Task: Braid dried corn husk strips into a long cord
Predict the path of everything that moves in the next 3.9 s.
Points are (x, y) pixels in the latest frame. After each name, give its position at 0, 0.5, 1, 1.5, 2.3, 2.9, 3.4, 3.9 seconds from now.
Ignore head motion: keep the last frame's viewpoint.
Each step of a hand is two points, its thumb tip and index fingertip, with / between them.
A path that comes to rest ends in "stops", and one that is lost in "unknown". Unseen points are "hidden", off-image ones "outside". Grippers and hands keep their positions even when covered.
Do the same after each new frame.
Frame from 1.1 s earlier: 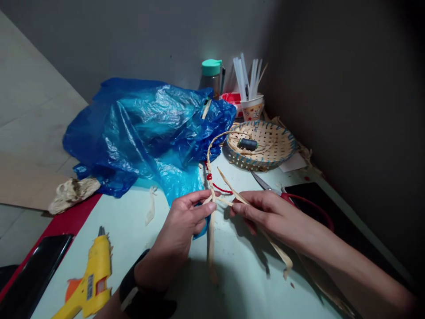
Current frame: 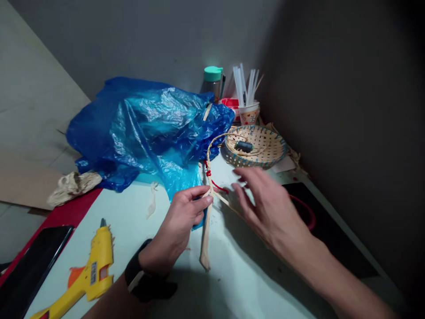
narrow corn husk strip: (264, 209) (277, 211) stops
left hand: (218, 196)/(217, 189) (209, 199)/(217, 207) (225, 224)/(228, 234) (216, 195)/(211, 187) (211, 202)/(207, 204) (206, 216)/(213, 226) (210, 201)/(213, 201) (216, 204)/(217, 216)
right hand: (234, 187)/(230, 177) (213, 195)/(216, 212) (217, 201)/(213, 215) (216, 202)/(214, 216) (214, 220)/(209, 221) (212, 200)/(215, 221) (213, 205)/(213, 227) (227, 222)/(223, 228)

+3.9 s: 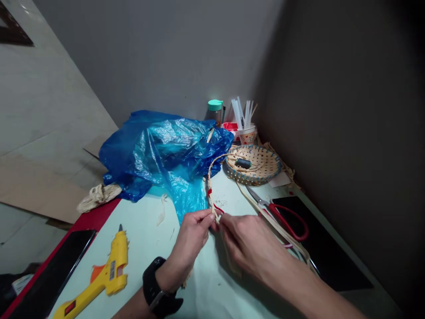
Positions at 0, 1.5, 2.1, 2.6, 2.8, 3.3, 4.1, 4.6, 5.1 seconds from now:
left hand: (216, 213)/(218, 224) (211, 214)/(214, 217) (215, 220)/(217, 231) (216, 223)/(222, 222) (216, 225)/(219, 222) (220, 256)/(227, 263) (216, 224)/(218, 238) (219, 225)/(224, 230) (214, 231)/(213, 247)
right hand: (226, 230)/(223, 235) (216, 217)/(219, 234) (220, 242)/(218, 244) (215, 217)/(212, 227) (212, 216)/(218, 235) (212, 222)/(210, 238) (227, 234)/(227, 245) (222, 216)/(224, 230) (215, 223)/(221, 238)

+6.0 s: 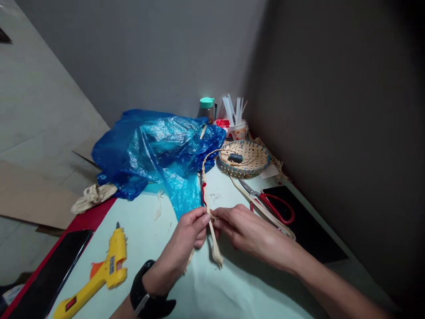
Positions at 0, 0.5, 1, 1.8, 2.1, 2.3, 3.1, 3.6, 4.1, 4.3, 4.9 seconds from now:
narrow corn husk strip: (262, 209) (262, 209) (246, 193) (226, 219) (223, 225) (223, 227) (230, 231) (220, 257) (207, 290) (206, 293) (208, 299)
left hand: (214, 214)/(215, 219) (210, 215)/(210, 219) (210, 215)/(208, 221) (212, 216)/(211, 220) (210, 216)/(210, 223) (211, 216)/(210, 222) (215, 218)/(216, 224) (210, 221)/(214, 223) (212, 222)/(213, 220) (211, 223)/(206, 215) (202, 239)/(207, 248)
right hand: (216, 223)/(219, 235) (238, 230)/(246, 247) (243, 190)/(246, 191) (224, 219)/(231, 240) (224, 229)/(235, 248) (226, 233)/(237, 253) (229, 234)/(224, 241) (210, 245)/(205, 246) (203, 218)/(206, 229) (206, 220)/(210, 232) (207, 222)/(208, 243)

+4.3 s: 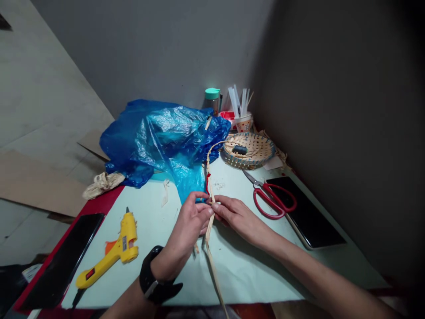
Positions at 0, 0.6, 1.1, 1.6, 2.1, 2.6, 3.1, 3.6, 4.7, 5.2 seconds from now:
narrow corn husk strip: (212, 266) (215, 272) (205, 269) (203, 272) (200, 276) (196, 278) (222, 275) (250, 271) (247, 276) (265, 269)
left hand: (217, 207)/(212, 200) (208, 221)/(213, 229) (208, 201)/(210, 209) (222, 211)/(223, 210) (217, 210)/(222, 211) (217, 212)/(217, 206) (215, 235)/(221, 240) (217, 210)/(220, 213) (218, 215)/(221, 206) (209, 222)/(210, 237)
right hand: (212, 205)/(216, 216) (213, 206)/(214, 226) (215, 207)/(219, 222) (218, 214)/(213, 220) (222, 235)/(215, 240) (215, 207)/(210, 209) (216, 212)/(218, 230) (219, 214)/(215, 230) (216, 212)/(208, 209) (216, 213)/(216, 223)

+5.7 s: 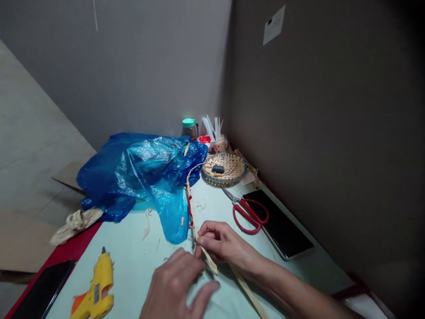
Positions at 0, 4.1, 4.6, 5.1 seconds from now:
wide corn husk: (187, 149) (189, 149) (195, 143) (212, 139)
right hand: (197, 239)/(201, 243) (192, 155)/(190, 156) (204, 137)/(201, 141) (236, 135)/(234, 138)

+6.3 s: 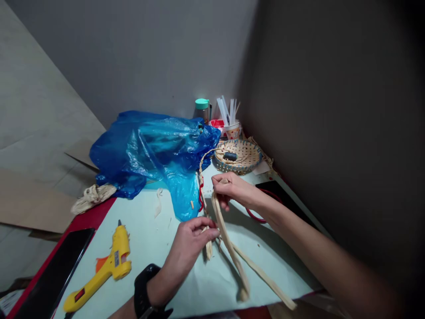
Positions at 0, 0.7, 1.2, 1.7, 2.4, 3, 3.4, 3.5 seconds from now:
narrow corn husk strip: (260, 273) (260, 277) (267, 284) (265, 284) (270, 294) (254, 281) (259, 287) (259, 285)
wide corn husk: (226, 237) (222, 234) (226, 237) (225, 236) (225, 240) (231, 232) (226, 257) (229, 258)
long corn husk strip: hidden hidden hidden hidden hidden (280, 147) (255, 178) (276, 193)
left hand: (221, 230)/(219, 229) (216, 227)/(214, 234) (218, 225)/(217, 228) (217, 223)/(218, 226) (214, 229)/(219, 226) (217, 230)/(214, 238) stops
right hand: (214, 193)/(220, 194) (214, 222)/(221, 224) (214, 222)/(219, 224) (213, 222)/(220, 227) (212, 227)/(219, 230) (309, 156)/(311, 174) (252, 191)/(247, 186) (219, 213)/(214, 208)

